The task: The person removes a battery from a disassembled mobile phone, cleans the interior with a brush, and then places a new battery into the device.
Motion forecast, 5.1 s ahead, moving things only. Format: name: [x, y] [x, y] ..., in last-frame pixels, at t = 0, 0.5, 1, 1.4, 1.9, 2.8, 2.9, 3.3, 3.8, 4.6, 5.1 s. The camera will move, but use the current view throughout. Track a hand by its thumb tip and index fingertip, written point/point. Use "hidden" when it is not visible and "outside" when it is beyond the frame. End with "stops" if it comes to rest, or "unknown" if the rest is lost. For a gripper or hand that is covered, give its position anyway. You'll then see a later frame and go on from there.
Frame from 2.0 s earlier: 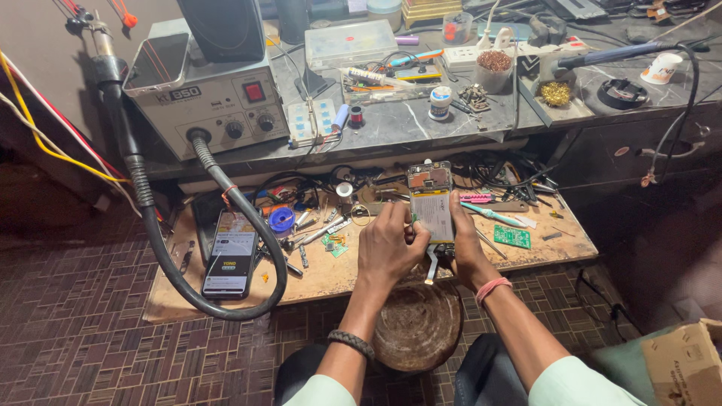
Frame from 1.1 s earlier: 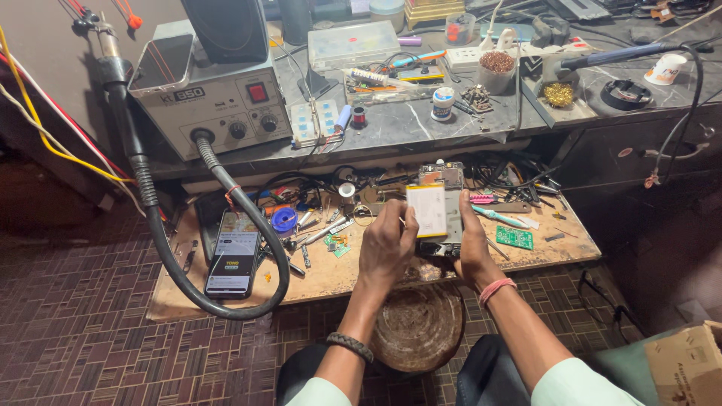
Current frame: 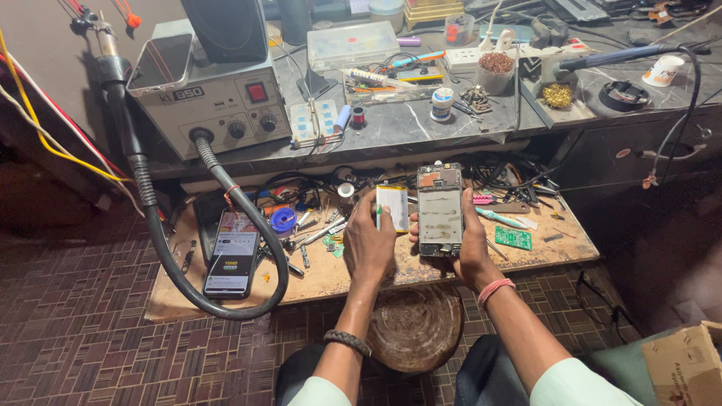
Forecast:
opened phone chassis: [440, 211] [429, 217] [434, 215] [440, 208] [430, 216] [397, 205] [397, 206] [393, 209] [390, 206] [400, 208] [392, 204]
left hand: [384, 207]/[376, 192] [384, 209]/[381, 198] [405, 209]/[404, 211] [437, 234]/[415, 205] [433, 225]/[408, 210] [387, 203]/[382, 202] [379, 199]/[375, 194] [362, 200]/[355, 176] [373, 199]/[358, 179] [383, 202]/[361, 178] [394, 208]/[362, 172]
right hand: [474, 190]/[423, 203] [463, 191]/[415, 204] [467, 195]/[428, 198] [467, 196]/[435, 194] [445, 204]/[424, 207] [401, 239]/[409, 211] [402, 235]/[408, 209] [406, 234]/[405, 209] [415, 219]/[408, 231] [428, 209]/[411, 230] [417, 225]/[404, 216]

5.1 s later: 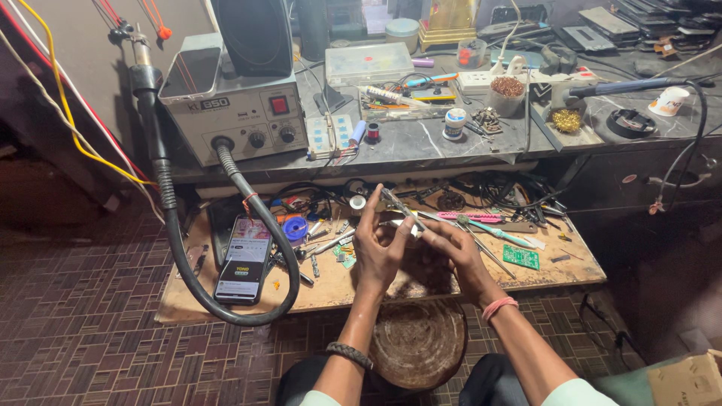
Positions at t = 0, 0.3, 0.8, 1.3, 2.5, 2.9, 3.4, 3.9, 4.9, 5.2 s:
phone display panel with blue backing: hidden hidden hidden hidden [408, 211] [405, 215] [404, 219] [405, 222] stops
left hand: [410, 219]/[380, 182] [405, 222]/[379, 182] [402, 224]/[380, 182] [401, 224]/[381, 182] [419, 226]/[411, 205] [416, 223]/[411, 209] [409, 228]/[404, 231] [408, 226]/[404, 234] [399, 224]/[403, 236] [401, 223]/[407, 230]
right hand: [432, 237]/[418, 227] [429, 236]/[417, 224] [418, 248]/[417, 223] [421, 245]/[419, 222] [436, 231]/[419, 224] [432, 234]/[417, 224] [426, 238]/[417, 227] stops

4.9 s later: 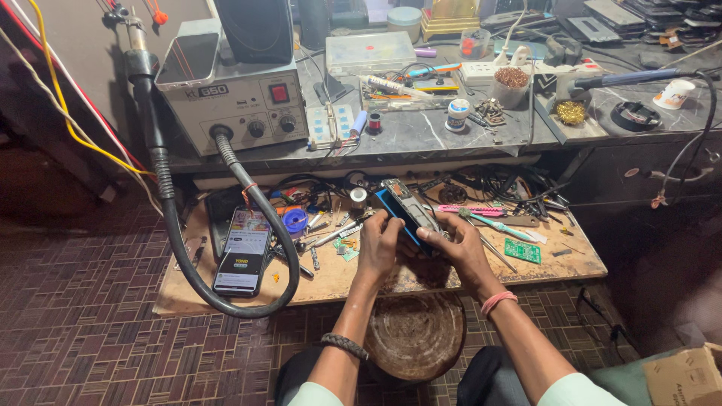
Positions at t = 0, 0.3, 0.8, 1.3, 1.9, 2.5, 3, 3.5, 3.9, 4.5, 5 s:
opened phone chassis: [413, 211] [414, 209] [414, 208] [420, 197] [433, 189] [429, 202] [431, 200] [440, 200] [430, 207] [416, 213] [417, 212]
phone display panel with blue backing: [400, 219] [401, 218] [401, 219] [408, 219] [409, 219] [403, 217] [401, 218] [401, 216] [390, 206] [378, 204] [379, 204]
left hand: [399, 218]/[403, 229] [401, 217]/[407, 224] [400, 217]/[407, 222] [399, 218]/[404, 227] [399, 217]/[401, 224] [394, 215]/[398, 225] [395, 214]/[396, 224] [394, 213]/[398, 217] [387, 211]/[392, 210] [390, 216]/[347, 186] [387, 213]/[401, 222]
right hand: [423, 233]/[424, 219] [423, 233]/[425, 217] [424, 233]/[425, 214] [436, 223]/[431, 214] [447, 216]/[437, 209] [428, 229]/[440, 206] [434, 226]/[442, 205] [437, 227]/[459, 194] [424, 237]/[452, 195] [413, 242]/[440, 201] [413, 241]/[438, 204]

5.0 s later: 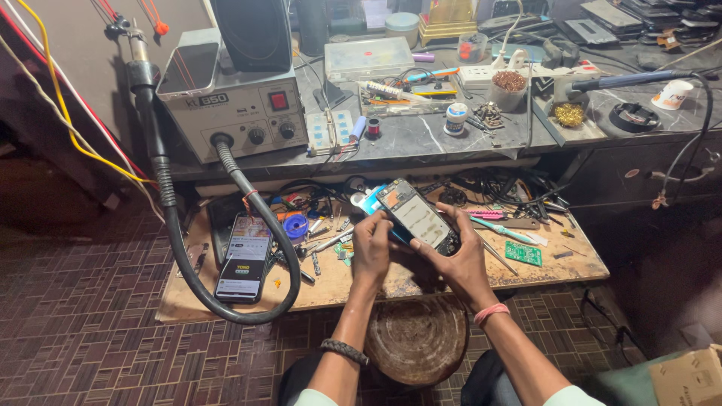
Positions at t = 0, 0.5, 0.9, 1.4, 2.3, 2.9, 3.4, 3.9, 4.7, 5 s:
opened phone chassis: [417, 217] [408, 216] [403, 212] [399, 211] [408, 220] [407, 217] [408, 217] [413, 213] [426, 201] [429, 200]
phone display panel with blue backing: [379, 209] [380, 221] [382, 224] [385, 223] [391, 229] [390, 227] [388, 226] [387, 222] [376, 217] [371, 215]
left hand: [387, 218]/[402, 226] [386, 209]/[395, 223] [381, 206]/[390, 225] [376, 205]/[389, 219] [390, 210]/[390, 231] [388, 206]/[388, 232] [388, 206]/[389, 228] [382, 208]/[398, 222] [384, 217]/[383, 211] [376, 211]/[373, 207]
right hand: [414, 245]/[437, 208] [409, 250]/[436, 204] [419, 240]/[442, 204] [452, 241]/[449, 211] [457, 224]/[466, 206] [450, 231]/[443, 209] [411, 248]/[444, 200] [420, 243]/[446, 202] [435, 233]/[480, 195] [437, 232]/[480, 195]

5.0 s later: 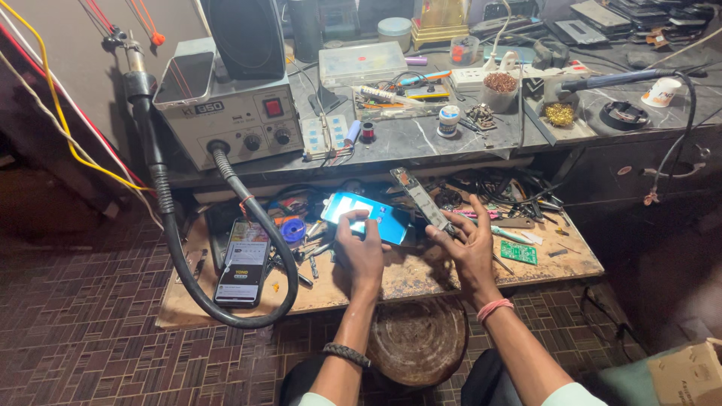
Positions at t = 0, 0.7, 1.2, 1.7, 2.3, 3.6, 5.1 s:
opened phone chassis: [423, 202] [412, 212] [413, 214] [413, 219] [413, 219] [418, 209] [420, 204]
phone display panel with blue backing: [365, 218] [356, 220] [348, 223] [343, 222] [341, 223] [342, 222] [403, 220]
left hand: [370, 214]/[367, 210] [351, 223]/[353, 222] [341, 227]/[345, 226] [338, 227]/[340, 224] [336, 228]/[335, 219] [353, 220]/[354, 216] [420, 234]/[412, 227]
right hand: [431, 233]/[473, 196] [420, 241]/[452, 200] [419, 239]/[450, 201] [416, 243]/[446, 203] [417, 240]/[443, 206] [427, 235]/[448, 203] [433, 229]/[450, 200]

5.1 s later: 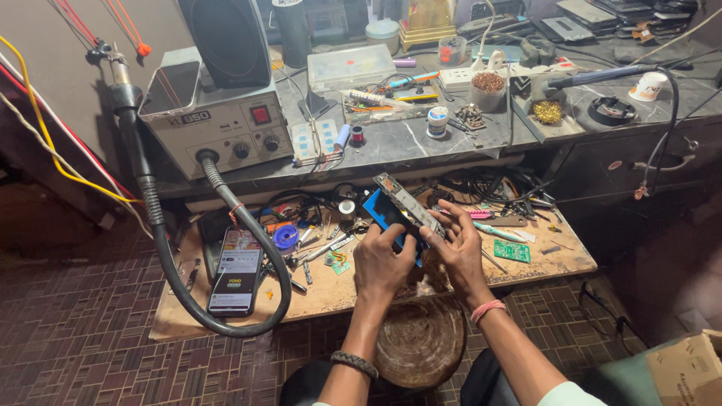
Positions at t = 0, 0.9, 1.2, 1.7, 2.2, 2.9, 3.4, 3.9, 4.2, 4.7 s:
opened phone chassis: [411, 206] [415, 201] [416, 200] [404, 214] [406, 228] [403, 234] [409, 240] hidden hidden hidden
phone display panel with blue backing: [394, 223] [399, 234] [394, 230] [358, 225] [357, 226] [361, 226] [370, 221] [394, 226] [395, 226] [388, 223]
left hand: [411, 236]/[403, 230] [410, 238]/[405, 233] [405, 233]/[399, 232] [365, 220]/[364, 226] [363, 221]/[365, 229] [368, 221]/[368, 226] [382, 219]/[378, 221] [408, 233]/[403, 227] [406, 231]/[394, 208] [398, 230]/[344, 190]
right hand: [424, 232]/[440, 202] [429, 230]/[444, 202] [430, 228]/[445, 201] [417, 236]/[433, 208] [406, 246]/[427, 213] [406, 255]/[414, 216] [395, 266]/[409, 214] [409, 258]/[413, 214] [408, 258]/[416, 216] [400, 261]/[412, 214]

